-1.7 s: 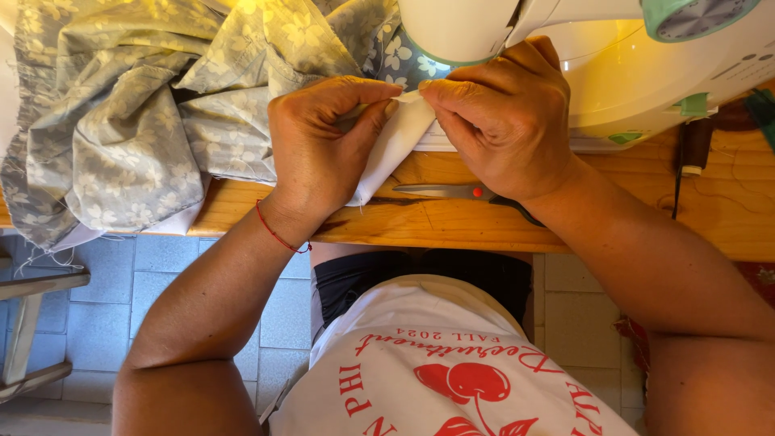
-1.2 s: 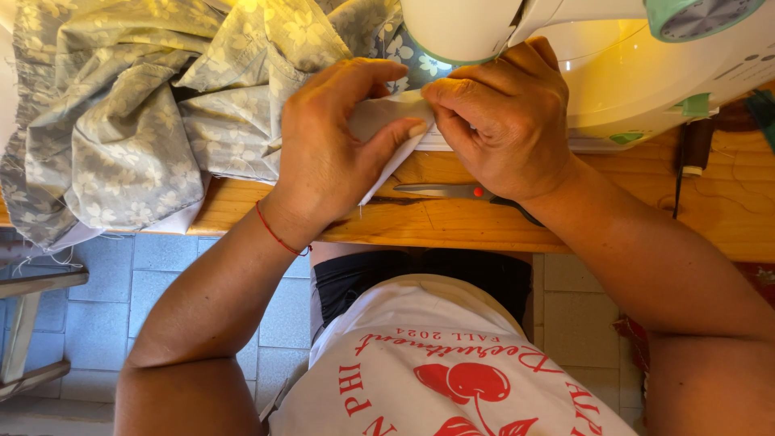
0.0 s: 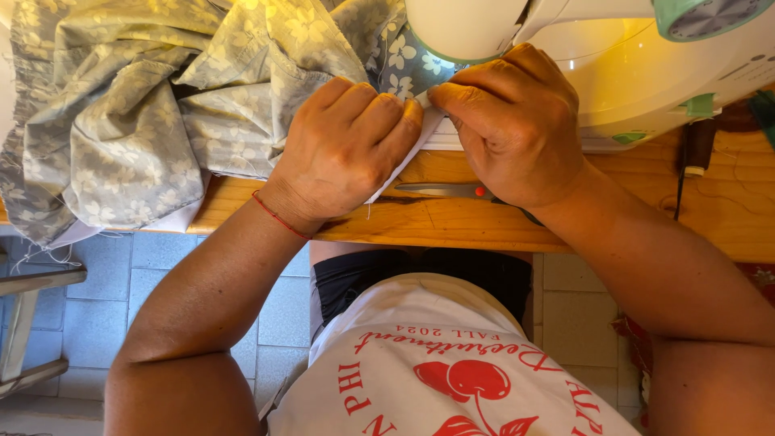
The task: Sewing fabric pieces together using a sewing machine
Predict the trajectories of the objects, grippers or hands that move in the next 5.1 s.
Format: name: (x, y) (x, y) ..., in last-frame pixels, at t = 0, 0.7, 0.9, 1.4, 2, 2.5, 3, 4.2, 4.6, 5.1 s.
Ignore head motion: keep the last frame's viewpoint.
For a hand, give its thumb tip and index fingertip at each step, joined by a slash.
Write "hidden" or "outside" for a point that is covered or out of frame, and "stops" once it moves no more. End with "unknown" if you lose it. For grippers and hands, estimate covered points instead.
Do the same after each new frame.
gray floral fabric with white lining: (218, 109) (224, 104) (225, 106) (223, 105) (223, 106) (220, 107) (222, 107) (236, 102) (236, 100) (246, 97)
left hand: (412, 108)/(409, 113) (413, 108)/(413, 109) (422, 115)/(416, 126) (420, 125)/(417, 122) (413, 116)/(409, 121) (442, 147)/(408, 141) (422, 115)/(382, 114) (448, 125)/(444, 157) (451, 116)/(446, 118) (427, 97)/(416, 99)
right hand: (456, 81)/(434, 94) (461, 77)/(445, 91) (468, 76)/(445, 86) (460, 81)/(445, 96) (442, 93)/(449, 105) (449, 115)/(439, 99) (453, 115)/(437, 98) (459, 106)/(467, 92) (468, 97)/(464, 100) (480, 73)/(477, 83)

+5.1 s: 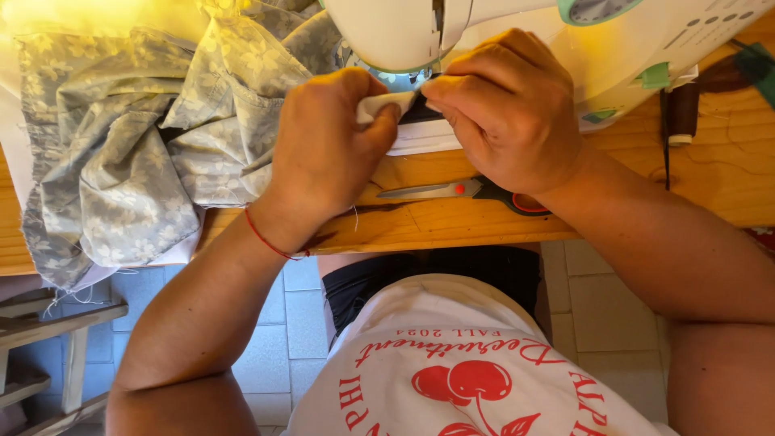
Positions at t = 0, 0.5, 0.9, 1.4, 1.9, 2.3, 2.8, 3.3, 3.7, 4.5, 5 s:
left hand: (389, 108)/(381, 111) (393, 106)/(388, 130) (407, 90)/(347, 132) (396, 113)/(402, 123) (393, 107)/(399, 116) (394, 92)/(340, 136) (385, 121)/(375, 88) (385, 127)/(377, 91) (378, 104)/(382, 96) (368, 118)/(360, 114) (370, 123)/(355, 123)
right hand: (431, 79)/(430, 90) (402, 89)/(416, 102) (414, 85)/(428, 112) (430, 91)/(430, 121) (404, 97)/(413, 109) (403, 90)/(410, 109) (414, 91)/(425, 118) (406, 96)/(406, 108) (400, 93)/(407, 110) (397, 93)/(405, 110) (401, 99)/(400, 110)

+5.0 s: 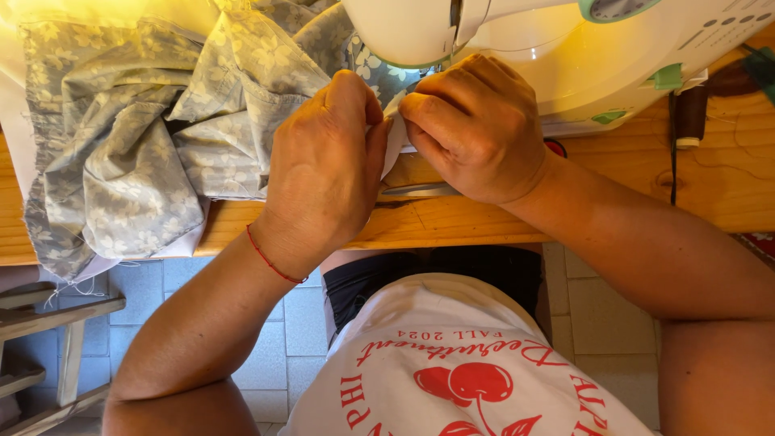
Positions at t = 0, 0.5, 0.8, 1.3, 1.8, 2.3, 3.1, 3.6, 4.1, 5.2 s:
gray floral fabric with white lining: (222, 131) (221, 133) (221, 134) (223, 132) (226, 131) (232, 130) (216, 123) (205, 122) (210, 121) (209, 115)
left hand: (379, 121)/(365, 120) (384, 126)/(367, 129) (410, 119)/(379, 116) (401, 118)/(382, 135) (401, 105)/(376, 126) (403, 116)/(392, 132) (430, 189)/(421, 111) (408, 196)/(424, 105) (411, 199)/(426, 105) (405, 202)/(428, 104)
right hand: (412, 98)/(411, 109) (407, 98)/(412, 116) (413, 100)/(430, 128) (413, 99)/(428, 128) (406, 103)/(418, 119) (425, 88)/(424, 78) (435, 120)/(435, 120) (441, 114)/(443, 125) (453, 98)/(453, 111) (444, 110)/(447, 125)

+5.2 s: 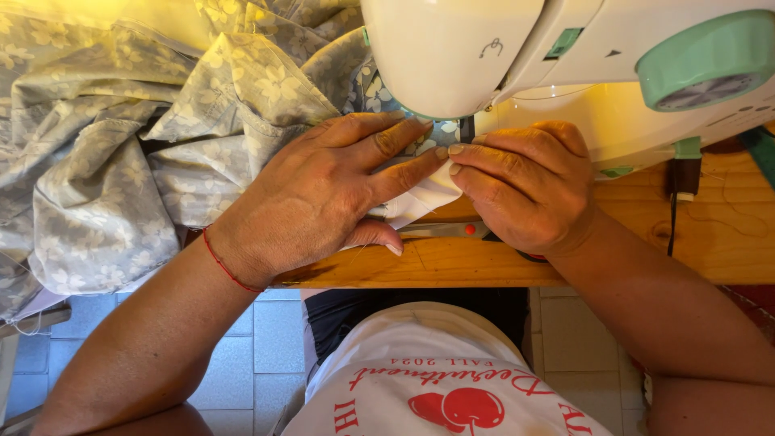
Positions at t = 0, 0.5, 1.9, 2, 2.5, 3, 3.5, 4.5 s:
left hand: (413, 256)/(442, 154) (409, 252)/(443, 147) (413, 239)/(444, 135) (413, 239)/(444, 135) (413, 232)/(441, 131) (401, 231)/(438, 135) (394, 224)/(436, 133) (398, 224)/(439, 133)
right hand: (460, 162)/(460, 175) (463, 159)/(460, 171) (462, 155)/(458, 161) (460, 158)/(458, 158) (457, 157)/(459, 154) (453, 159)/(461, 152) (455, 158)/(461, 143) (449, 159)/(460, 133)

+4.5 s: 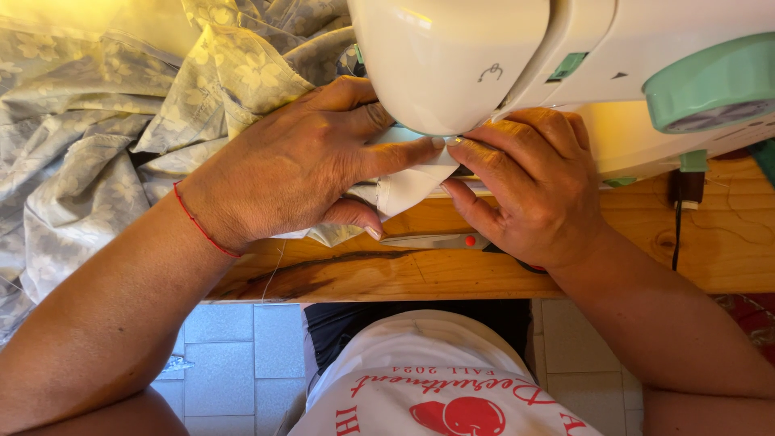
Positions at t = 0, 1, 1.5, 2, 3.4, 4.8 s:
gray floral fabric with white lining: (190, 159) (189, 159) (180, 188) (198, 200) (142, 201) (139, 214)
left hand: (393, 239)/(435, 146) (379, 237)/(433, 140) (379, 202)/(358, 197) (351, 171)/(362, 167) (324, 209)/(259, 221) (340, 216)/(355, 196)
right hand: (445, 171)/(456, 145) (436, 173)/(457, 141) (440, 169)/(451, 151) (444, 139)/(442, 138) (397, 193)/(380, 185) (404, 192)/(388, 173)

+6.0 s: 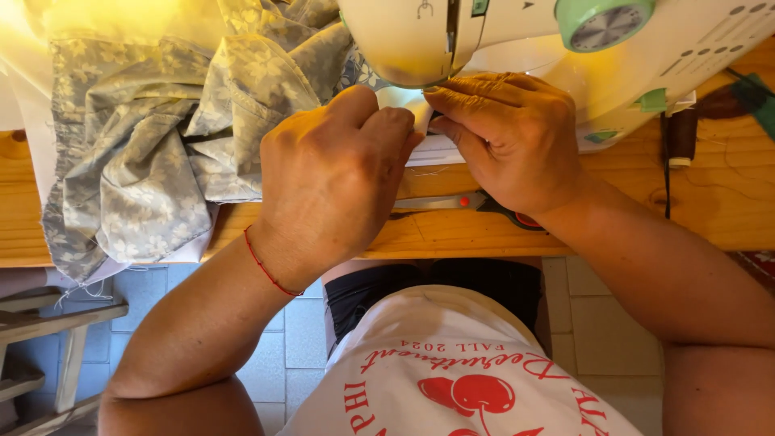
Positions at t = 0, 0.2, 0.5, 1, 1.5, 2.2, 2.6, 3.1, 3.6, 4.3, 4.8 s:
gray floral fabric with white lining: (230, 143) (233, 141) (234, 142) (237, 144) (243, 144) (244, 143) (248, 142) (247, 140) (240, 138) (238, 136) (236, 132)
left hand: (417, 119)/(380, 149) (410, 110)/(372, 151) (416, 116)/(381, 149) (413, 110)/(382, 136) (419, 113)/(404, 116) (406, 109)/(394, 113) (420, 106)/(402, 112) (407, 123)/(391, 151) (431, 171)/(431, 163) (436, 153)/(434, 144) (415, 151)/(419, 147)
right hand: (432, 114)/(428, 96) (421, 118)/(423, 98) (432, 106)/(421, 98) (438, 94)/(433, 94) (422, 99)/(439, 89) (441, 80)/(446, 94) (457, 72)/(439, 84) (470, 82)/(445, 79) (484, 35)/(472, 29) (477, 43)/(469, 42) (478, 109)/(490, 106)

